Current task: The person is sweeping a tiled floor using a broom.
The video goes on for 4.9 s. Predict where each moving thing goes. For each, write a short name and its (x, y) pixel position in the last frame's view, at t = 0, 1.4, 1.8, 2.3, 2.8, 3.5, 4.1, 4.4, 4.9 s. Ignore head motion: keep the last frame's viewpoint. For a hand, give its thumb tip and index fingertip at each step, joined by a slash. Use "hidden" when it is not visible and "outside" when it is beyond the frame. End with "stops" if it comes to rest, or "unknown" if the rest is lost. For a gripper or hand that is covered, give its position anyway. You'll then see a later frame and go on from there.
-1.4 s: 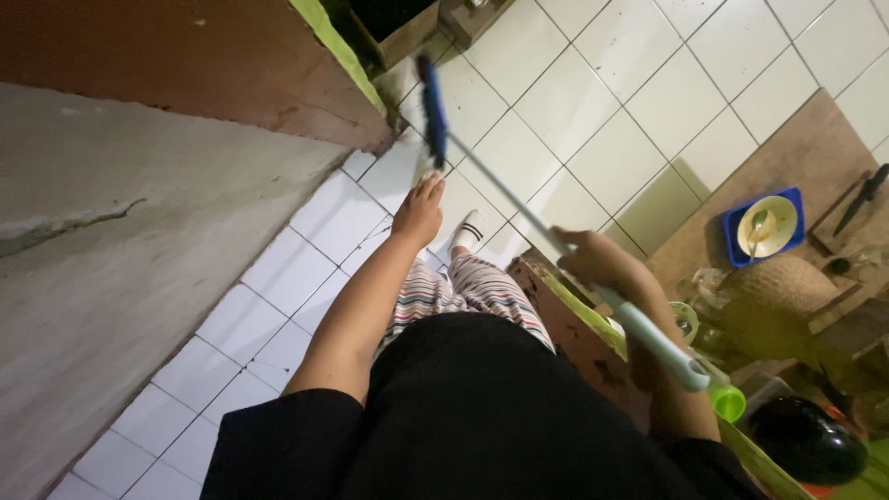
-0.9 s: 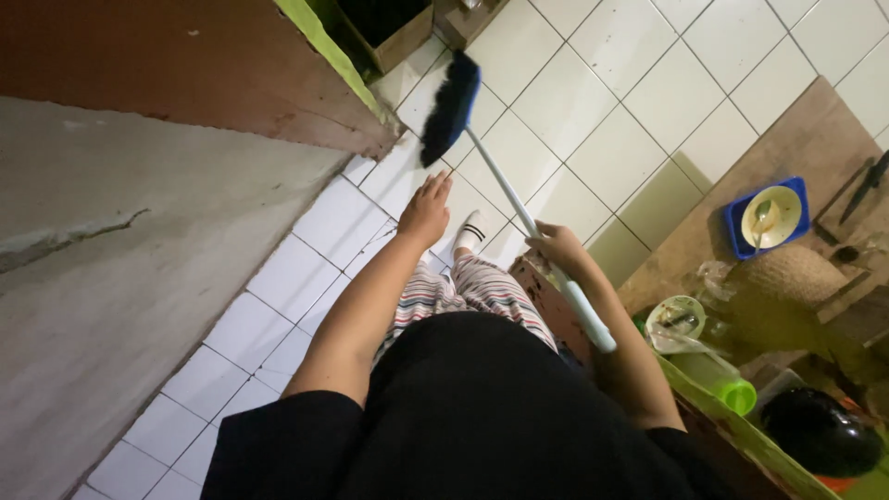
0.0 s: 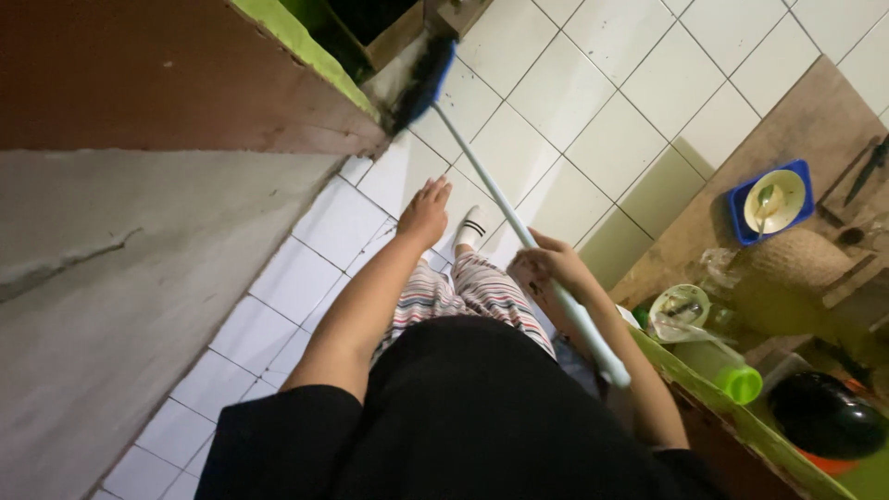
broom with blue head and pale handle: (497, 192) (570, 102) (534, 205) (617, 130) (574, 173) (646, 62) (495, 227) (532, 194) (447, 295)
left hand: (445, 214)/(449, 184) (441, 201)/(439, 169) (463, 195)/(467, 166) (443, 208)/(445, 176) (478, 175)/(483, 144) (448, 187)/(446, 157) (411, 220)/(416, 192) (381, 244)/(389, 218) (390, 256)/(400, 230)
right hand: (526, 251)/(526, 229) (564, 174)/(573, 145) (558, 260)/(557, 241) (596, 171)/(604, 173) (621, 210)/(612, 199) (621, 115)/(630, 97) (524, 281)/(523, 268) (523, 240)/(524, 247) (467, 359)/(470, 335)

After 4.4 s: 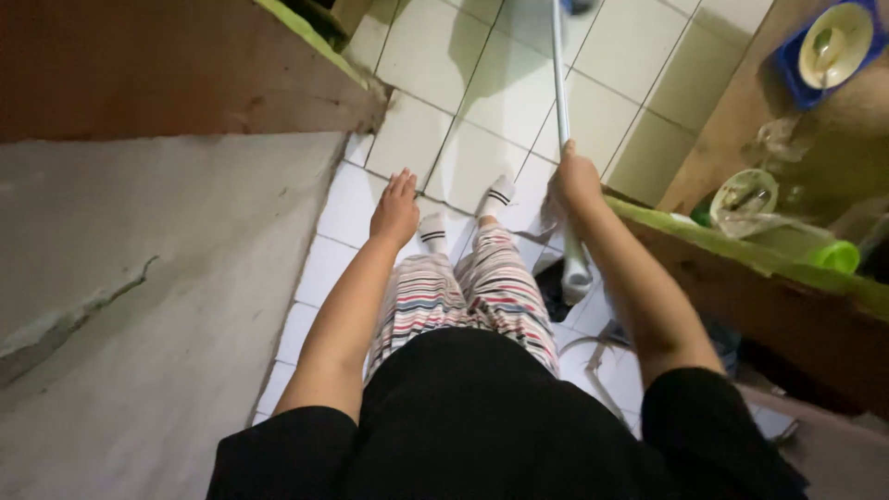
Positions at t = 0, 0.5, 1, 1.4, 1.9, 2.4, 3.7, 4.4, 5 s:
broom with blue head and pale handle: (563, 104) (497, 240) (603, 218) (571, 281) (620, 154) (660, 154) (712, 56) (686, 112) outside
left hand: (413, 206)/(414, 176) (427, 215)/(429, 185) (485, 269)/(492, 240) (518, 273)/(527, 245) (519, 183)/(530, 150) (558, 70)/(579, 37) (649, 19)/(681, 6) (649, 35)/(679, 32) outside
right hand: (564, 158)/(566, 167) (536, 300)/(532, 276) (600, 270)/(608, 253) (602, 343)/(596, 315) (610, 197)/(617, 188) (604, 215)/(636, 196) (683, 68)/(681, 71) (639, 132)/(640, 136) (653, 51)/(679, 57)

